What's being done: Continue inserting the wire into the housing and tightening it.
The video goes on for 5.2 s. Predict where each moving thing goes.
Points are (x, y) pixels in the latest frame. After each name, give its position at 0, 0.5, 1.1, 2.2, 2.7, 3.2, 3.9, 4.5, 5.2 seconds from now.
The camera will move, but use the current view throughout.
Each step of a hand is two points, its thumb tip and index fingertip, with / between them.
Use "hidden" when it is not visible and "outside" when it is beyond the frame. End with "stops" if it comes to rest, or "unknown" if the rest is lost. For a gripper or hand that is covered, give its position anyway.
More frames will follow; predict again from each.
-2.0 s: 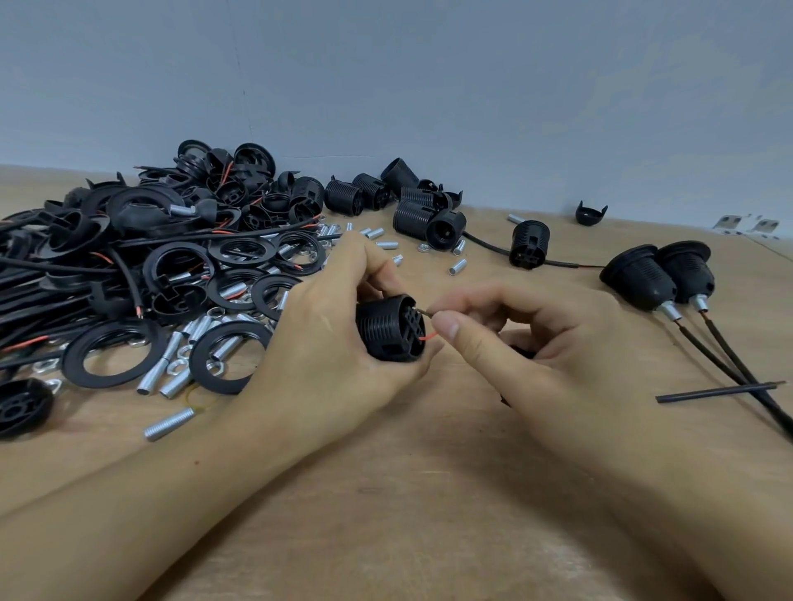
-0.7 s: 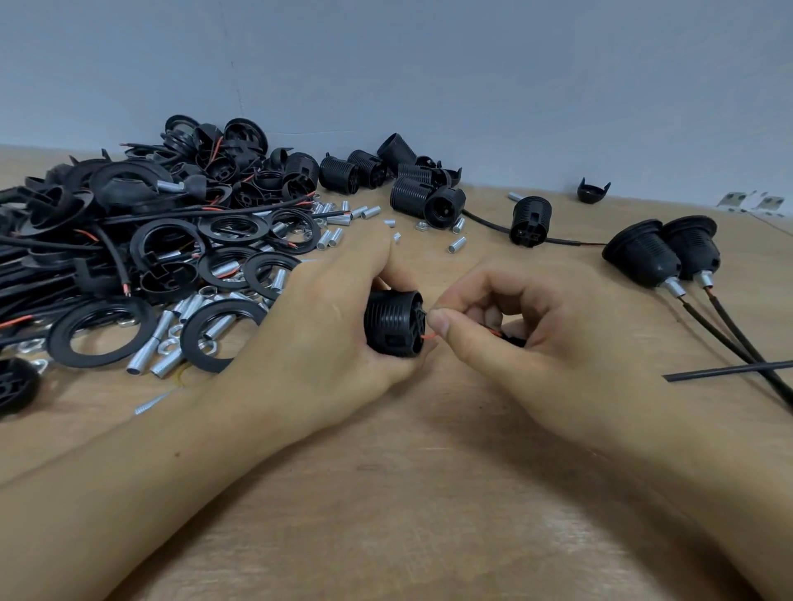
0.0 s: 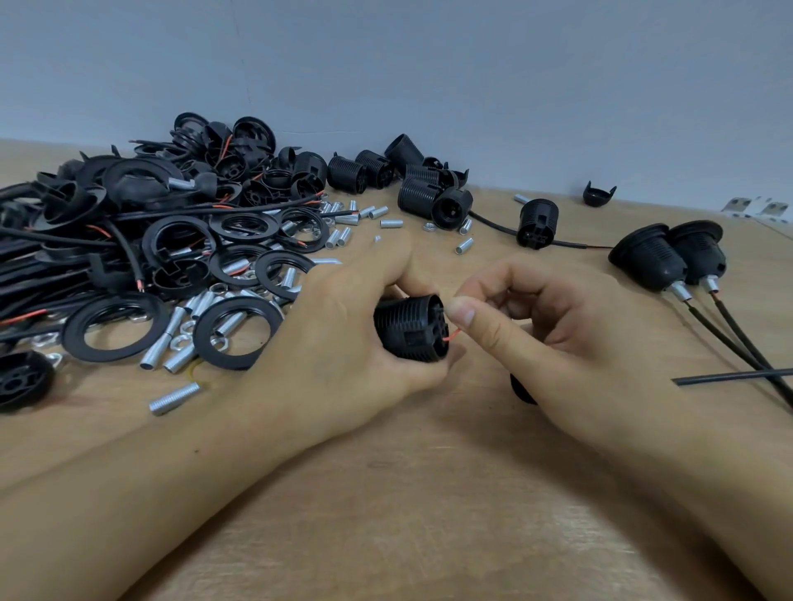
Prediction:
black threaded socket housing: (411, 328) (399, 314) (411, 320) (421, 328) (435, 341) (431, 300) (425, 303) (450, 268) (437, 294)
black socket cap with metal stem: (522, 388) (525, 363) (505, 327) (463, 322) (467, 337) (476, 305) (471, 308) (496, 281) (501, 285)
black cable with red and black wires: (721, 377) (746, 384) (466, 320) (538, 385) (778, 411) outside (647, 370) (545, 314) (565, 305)
black plastic ring: (284, 275) (284, 275) (284, 275) (284, 275) (284, 275) (284, 275) (287, 276) (410, 251) (405, 297)
left hand: (464, 344)/(420, 303) (443, 338)/(413, 290) (449, 343)/(433, 294) unknown
right hand: (447, 304)/(450, 326) (484, 306)/(458, 270) (489, 353)/(457, 296) (465, 345)/(434, 301) (429, 361)/(442, 293) (442, 326)/(442, 280) (460, 325)/(447, 280) (463, 309)/(479, 247) (501, 302)/(469, 272)

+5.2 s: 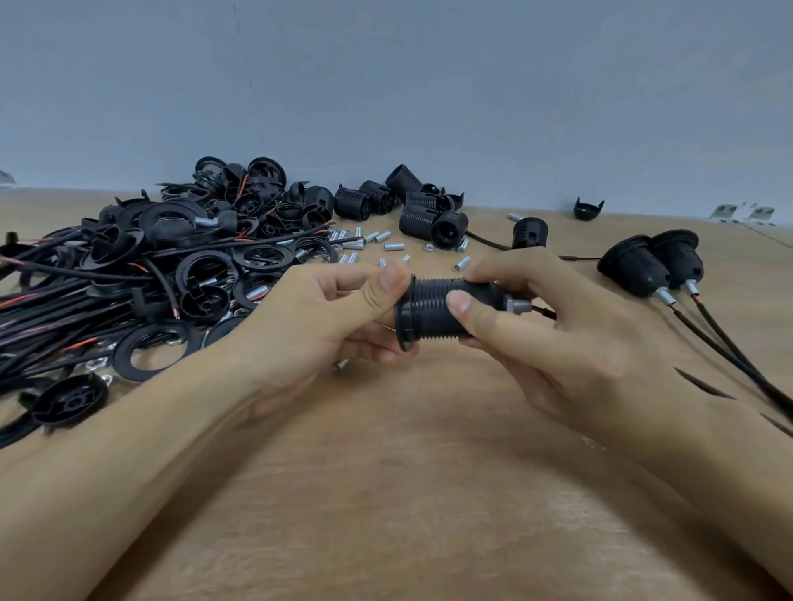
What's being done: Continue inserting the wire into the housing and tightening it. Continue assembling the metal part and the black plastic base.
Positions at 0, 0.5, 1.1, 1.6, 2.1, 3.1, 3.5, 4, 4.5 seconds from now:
black threaded socket housing: (434, 309) (441, 302) (441, 300) (423, 308) (446, 288) (593, 237) (608, 261) (609, 268) (609, 268)
black socket cap with metal stem: (491, 299) (493, 306) (496, 310) (477, 325) (488, 291) (623, 252) (625, 264) (628, 283) (628, 283)
black cable with red and black wires: (548, 313) (554, 331) hidden hidden (530, 318) (769, 386) (767, 393) (703, 375) (703, 375)
black plastic ring: (405, 312) (405, 300) (406, 302) (394, 308) (418, 281) (571, 232) (580, 239) (595, 250) (595, 250)
left hand: (408, 264)/(432, 300) (420, 282)/(429, 257) (400, 252)/(436, 289) (412, 256)/(430, 301) (394, 260)/(398, 211) (407, 291)/(411, 260) (347, 289)/(346, 282) (285, 287)/(306, 266) (295, 291)/(311, 292)
right hand: (492, 313)/(461, 288) (463, 330)/(462, 270) (480, 313)/(472, 264) (462, 321)/(447, 284) (472, 302)/(461, 255) (593, 249)/(616, 215) (585, 252)/(583, 233) (503, 285)/(490, 275) (377, 300)/(381, 294)

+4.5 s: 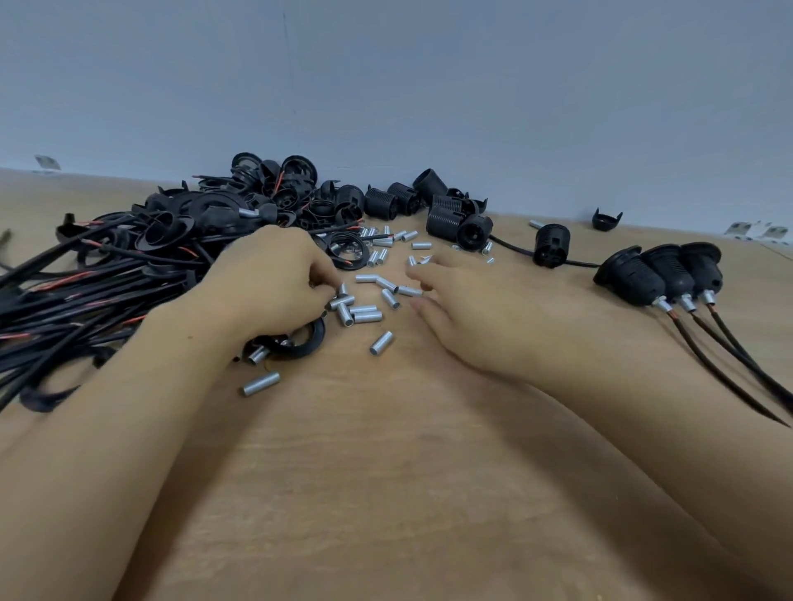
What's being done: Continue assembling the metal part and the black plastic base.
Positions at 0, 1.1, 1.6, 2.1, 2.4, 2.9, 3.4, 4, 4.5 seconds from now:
threaded metal tube: (409, 291) (480, 279) (479, 279) (482, 274) (481, 279) (488, 272) (488, 271) (486, 277) (484, 286)
small metal nut: hidden (469, 274) (473, 276) (470, 274) (471, 275) (479, 271) (488, 271) (488, 276) (485, 285)
left hand: (334, 281)/(348, 283) (460, 281)/(465, 258) (466, 275)/(477, 279) (464, 284)/(467, 265) (466, 280)/(474, 266) (441, 287)/(452, 227) (429, 297)/(449, 222) (459, 304)/(474, 249) (454, 298)/(477, 258)
right hand: (412, 292)/(414, 288) (485, 290)/(485, 271) (495, 279)/(493, 276) (499, 274)/(494, 262) (498, 283)/(490, 272) (502, 258)/(493, 282) (504, 257)/(496, 281) (504, 259)/(493, 287) (498, 267)/(488, 292)

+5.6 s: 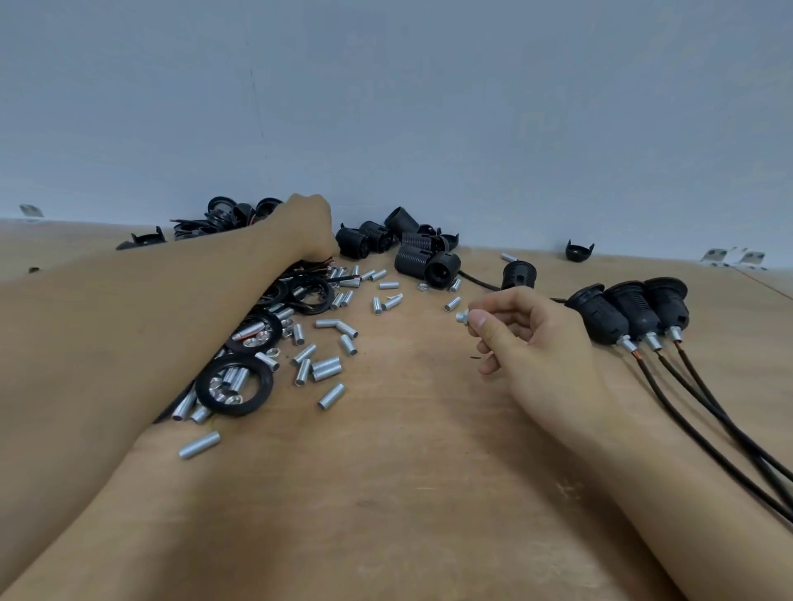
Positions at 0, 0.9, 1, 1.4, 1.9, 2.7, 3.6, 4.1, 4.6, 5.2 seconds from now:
threaded metal tube: (463, 317) (450, 327) (448, 328) (473, 284) (438, 325) (429, 345) (450, 328) (451, 338) (446, 329) (445, 331)
small metal nut: (466, 317) (452, 327) (451, 328) (472, 284) (432, 325) (426, 345) (440, 328) (444, 335) (436, 328) (441, 332)
black plastic socket cap: hidden hidden (260, 232) (411, 262) (410, 334) (406, 345) (421, 327) stops
left hand: (335, 246)/(324, 231) (264, 251)/(267, 236) (283, 230)/(273, 216) (397, 227)/(418, 247) (396, 300)/(423, 307) (404, 309)/(427, 340) (428, 340)/(426, 303) (430, 344)/(433, 308) (421, 336)/(428, 303) (425, 339)/(424, 304)
right hand: (471, 312)/(468, 311) (459, 321)/(453, 324) (458, 323)/(452, 324) (477, 290)/(481, 277) (443, 334)/(436, 319) (441, 345)/(436, 335) (469, 290)/(455, 376) (453, 305)/(456, 369) (460, 297)/(444, 359) (448, 319)/(443, 358)

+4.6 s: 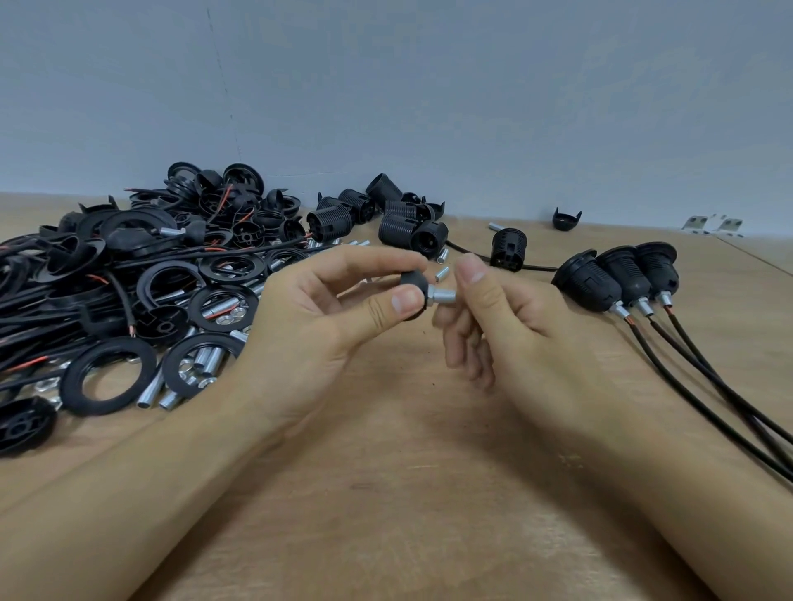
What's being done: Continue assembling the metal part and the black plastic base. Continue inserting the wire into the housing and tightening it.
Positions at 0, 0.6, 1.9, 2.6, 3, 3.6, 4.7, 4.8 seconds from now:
threaded metal tube: (442, 296) (440, 299) hidden hidden hidden hidden (479, 290) (535, 235)
black plastic socket cap: (414, 294) (417, 298) (479, 237) (502, 247) (502, 253) (492, 261) (450, 289) (507, 226)
black cable with red and black wires: hidden hidden (333, 178) (396, 227) (401, 244) (400, 239) (407, 289) (370, 245)
left hand: (416, 303)/(421, 268) (421, 307)/(416, 270) (255, 162)/(268, 163) (271, 185)/(302, 185) (285, 199)/(317, 198) (285, 210)/(321, 203) (425, 287)/(438, 258) (375, 250)/(382, 228)
right hand: (458, 260)/(440, 329) (443, 285)/(439, 329) (499, 246)/(479, 272) (519, 274)/(487, 283) (503, 292)/(485, 284) (505, 288)/(477, 285) (479, 289)/(453, 286) (535, 239)/(512, 245)

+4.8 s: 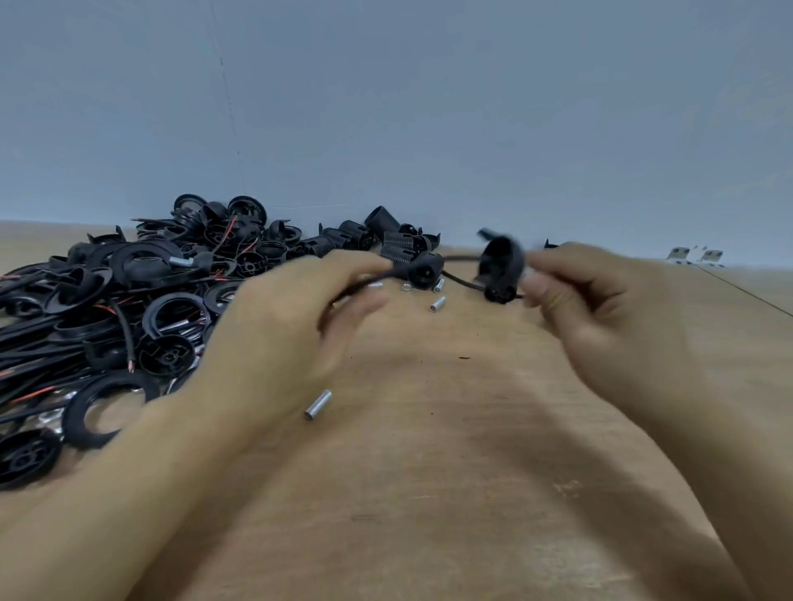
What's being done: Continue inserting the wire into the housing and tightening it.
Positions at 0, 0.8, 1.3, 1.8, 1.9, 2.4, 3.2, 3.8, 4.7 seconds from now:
black plastic socket cap: (501, 264) (520, 349) (478, 414) (473, 412) (474, 403) (483, 393) (481, 401) (468, 404) (455, 426)
black cable with red and black wires: (372, 280) (439, 320) (419, 339) (430, 321) (434, 312) (453, 291) (450, 293) (458, 302) (438, 332)
black threaded socket housing: (394, 253) (394, 253) (394, 253) (394, 253) (394, 253) (417, 265) (392, 342) (384, 348) (388, 363)
left hand: (377, 285)/(383, 264) (400, 313)/(393, 327) (409, 337)/(403, 342) (415, 332)/(419, 338) (409, 311)/(412, 311) (398, 270)/(411, 239) (396, 290)/(407, 328) (391, 298)/(414, 334) (378, 313)/(409, 346)
right hand: (526, 275)/(505, 281) (461, 327)/(428, 317) (427, 341)/(424, 350) (444, 305)/(445, 324) (457, 296)/(451, 317) (465, 290)/(452, 307) (461, 292)/(454, 314) (450, 307)/(452, 321) (412, 333)/(417, 350)

